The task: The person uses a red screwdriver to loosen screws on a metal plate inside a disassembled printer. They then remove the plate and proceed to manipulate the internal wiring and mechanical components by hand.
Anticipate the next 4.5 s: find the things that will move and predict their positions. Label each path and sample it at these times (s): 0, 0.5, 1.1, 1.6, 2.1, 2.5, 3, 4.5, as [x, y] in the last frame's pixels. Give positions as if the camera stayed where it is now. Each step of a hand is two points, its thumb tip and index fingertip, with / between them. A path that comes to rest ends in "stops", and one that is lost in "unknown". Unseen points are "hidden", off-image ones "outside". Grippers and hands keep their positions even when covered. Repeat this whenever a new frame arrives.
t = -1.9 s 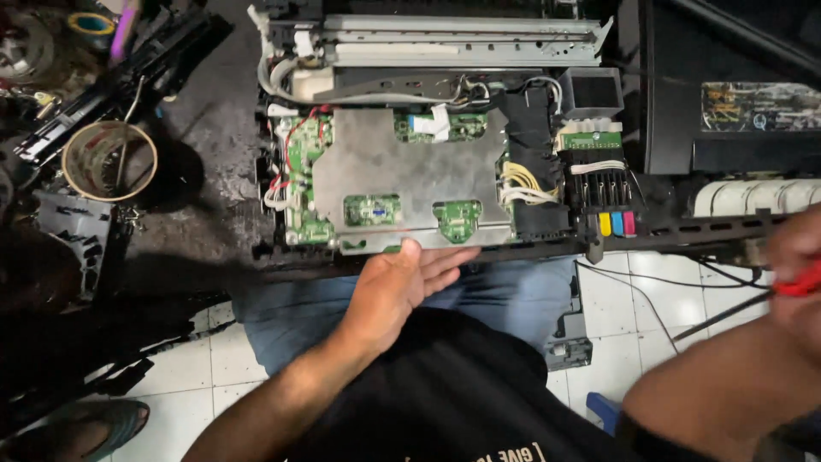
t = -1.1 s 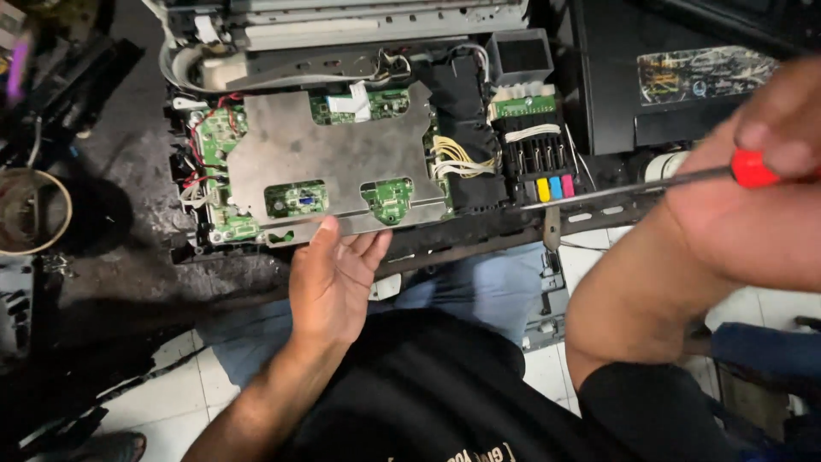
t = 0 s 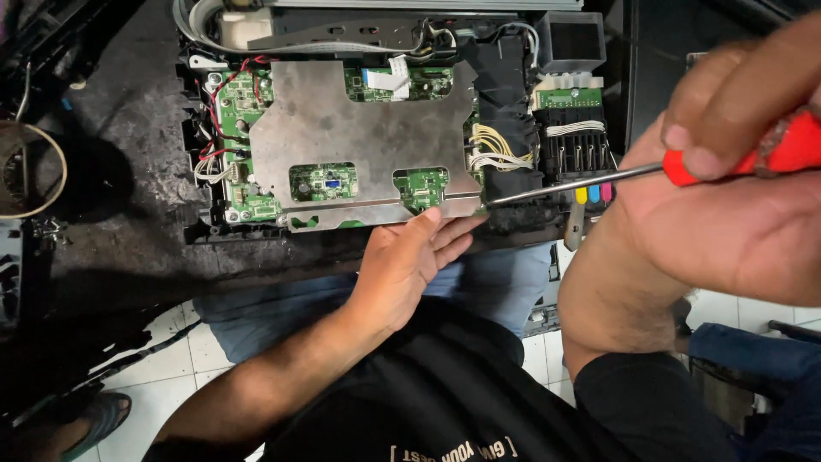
red-handled screwdriver: [672, 166] [661, 168] [689, 161] [674, 154] [668, 168] [672, 166] [682, 172] hidden
left hand: [433, 211]/[447, 238] [435, 210]/[469, 214] [435, 210]/[452, 240] [435, 211]/[448, 239] [436, 210]/[468, 209] [434, 209]/[470, 214] [434, 210]/[462, 222] [433, 209]/[452, 224]
right hand: outside/[746, 149] outside/[782, 109] outside/[765, 154] outside/[748, 131] outside/[748, 166] outside/[750, 158] outside/[754, 182] unknown

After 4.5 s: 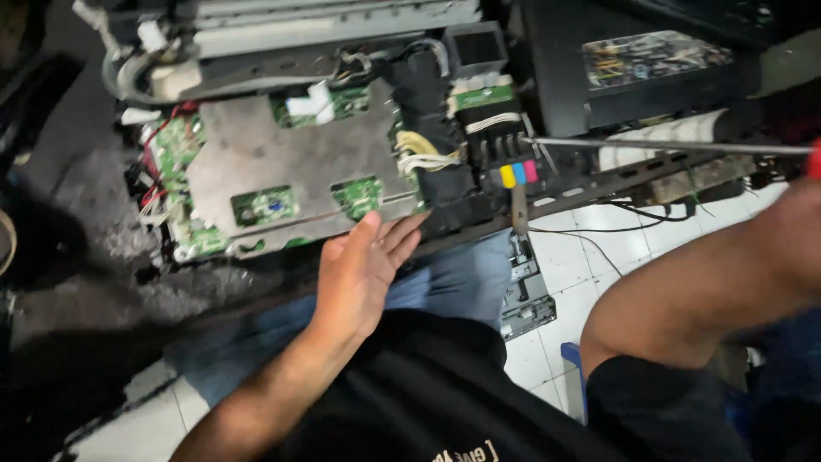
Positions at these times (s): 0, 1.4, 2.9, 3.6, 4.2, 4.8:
rusty scraper with wooden handle: [518, 207] [518, 207] [518, 207] [518, 207] [592, 199] [649, 170]
thin translucent encoder strip: hidden hidden hidden [349, 340] [297, 167] [369, 107]
left hand: [375, 214]/[396, 225] [375, 226]/[403, 236] [455, 368]/[481, 308] [389, 329]/[410, 318] [384, 214]/[390, 191] [436, 179]/[407, 158]

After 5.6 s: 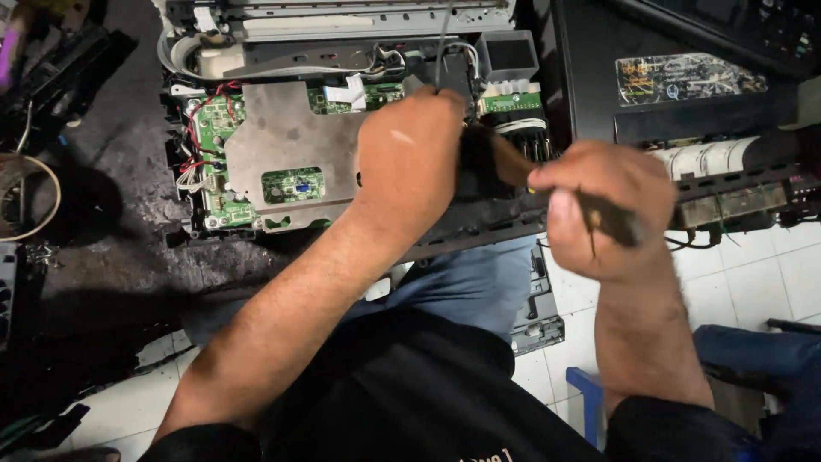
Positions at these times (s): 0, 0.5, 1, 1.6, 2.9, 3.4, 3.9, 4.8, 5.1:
rusty scraper with wooden handle: [554, 187] [609, 209] [572, 57] [633, 46] [618, 162] [548, 202] [694, 150] [624, 77] [606, 73]
thin translucent encoder strip: [440, 62] [425, 52] [427, 79] [197, 274] [139, 213] hidden hidden [304, 287] [466, 296]
left hand: [416, 152]/[443, 135] [415, 147]/[437, 137] [450, 156]/[436, 155] [337, 301]/[336, 295] [321, 293]/[323, 273] [433, 154]/[426, 130] [187, 324]/[193, 289] [352, 334]/[378, 314] [437, 343]/[451, 335]
right hand: [568, 194]/[544, 189] [609, 203]/[572, 198] [610, 66]/[581, 50] [645, 20]/[618, 41] [683, 187]/[624, 179] [590, 230]/[558, 224] [801, 208]/[794, 190] [674, 135]/[722, 117] [509, 303]/[471, 260]

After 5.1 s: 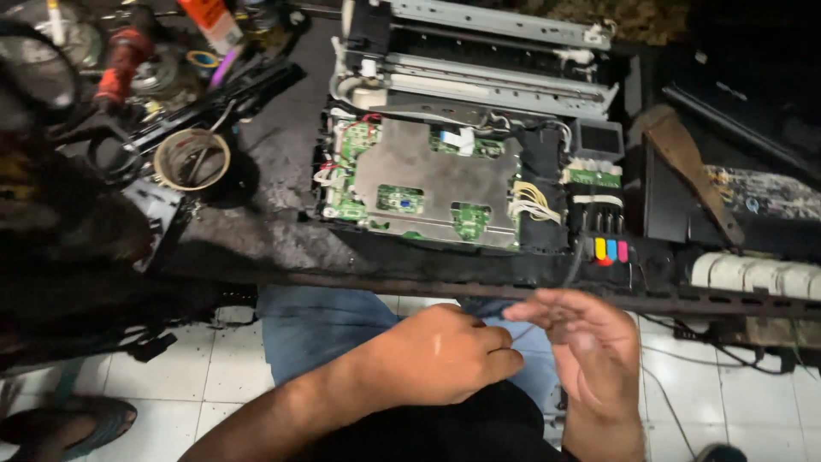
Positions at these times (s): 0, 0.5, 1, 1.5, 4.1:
thin translucent encoder strip: [529, 327] [520, 335] [581, 315] [637, 297] [688, 309]
black printhead carriage: [368, 35] [368, 35] [368, 35] hidden [398, 29]
left hand: [491, 365]/[505, 361] [494, 376]/[523, 361] [294, 253]/[265, 234] [307, 224]/[305, 204] [360, 80]/[360, 93]
right hand: [571, 339]/[539, 298] [558, 324]/[554, 313] [784, 350]/[775, 321] [661, 272]/[634, 274] [717, 328]/[700, 314]

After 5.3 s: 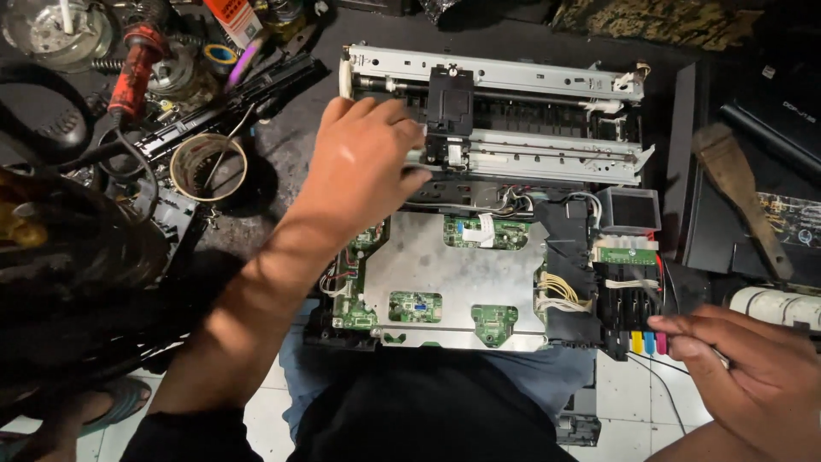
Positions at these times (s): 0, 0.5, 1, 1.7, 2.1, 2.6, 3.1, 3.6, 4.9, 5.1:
thin translucent encoder strip: [699, 344] [599, 312] [506, 327] [505, 227] [505, 165] [414, 123] [405, 118] [399, 116] stops
left hand: [433, 177]/[420, 145] [433, 240]/[432, 215] [449, 328]/[438, 332] [409, 257]/[397, 177] [490, 175]/[486, 167] [367, 101]/[362, 128] [349, 100]/[364, 117] [343, 105]/[354, 123] [345, 107]/[354, 119] [348, 106]/[354, 127]
right hand: [678, 335]/[661, 316] [614, 331]/[601, 314] [551, 343]/[544, 318] [622, 243]/[613, 245] [525, 164]/[521, 172] [579, 164]/[595, 103] [578, 157]/[590, 107] [577, 159]/[580, 113] [566, 165]/[570, 123] [564, 166]/[568, 124]

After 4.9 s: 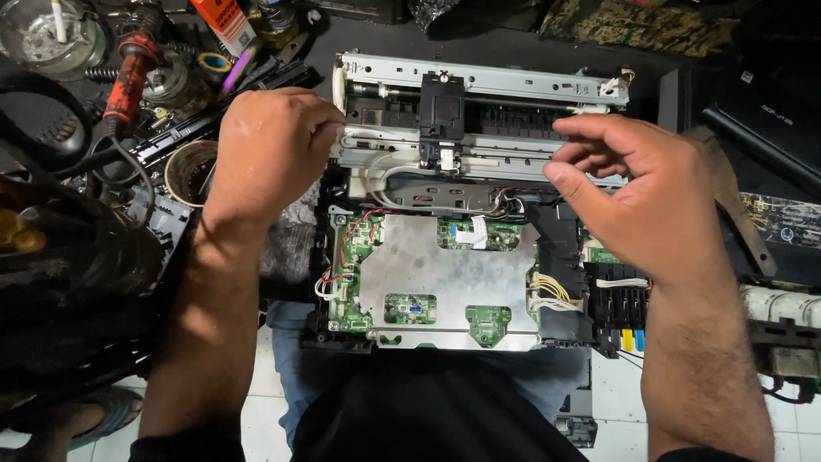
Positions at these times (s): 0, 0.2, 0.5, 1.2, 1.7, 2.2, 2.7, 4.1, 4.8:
thin translucent encoder strip: [385, 128] [387, 126] [389, 124] [390, 124] [389, 121] [392, 123] [406, 132] [477, 149] [471, 146]
left hand: [338, 114]/[347, 125] [340, 112]/[346, 133] [341, 113]/[349, 127] [343, 117]/[352, 131] [340, 108]/[353, 120] [349, 110]/[354, 128] [381, 119]/[382, 133] [308, 157]/[309, 145] [319, 150]/[318, 147]
right hand: [552, 167]/[555, 127] [550, 168]/[554, 128] [550, 167]/[551, 128] [548, 170]/[550, 130] [547, 168]/[548, 129] [544, 169]/[546, 130] [529, 161]/[526, 124] [609, 165]/[606, 161] [609, 183]/[605, 178]

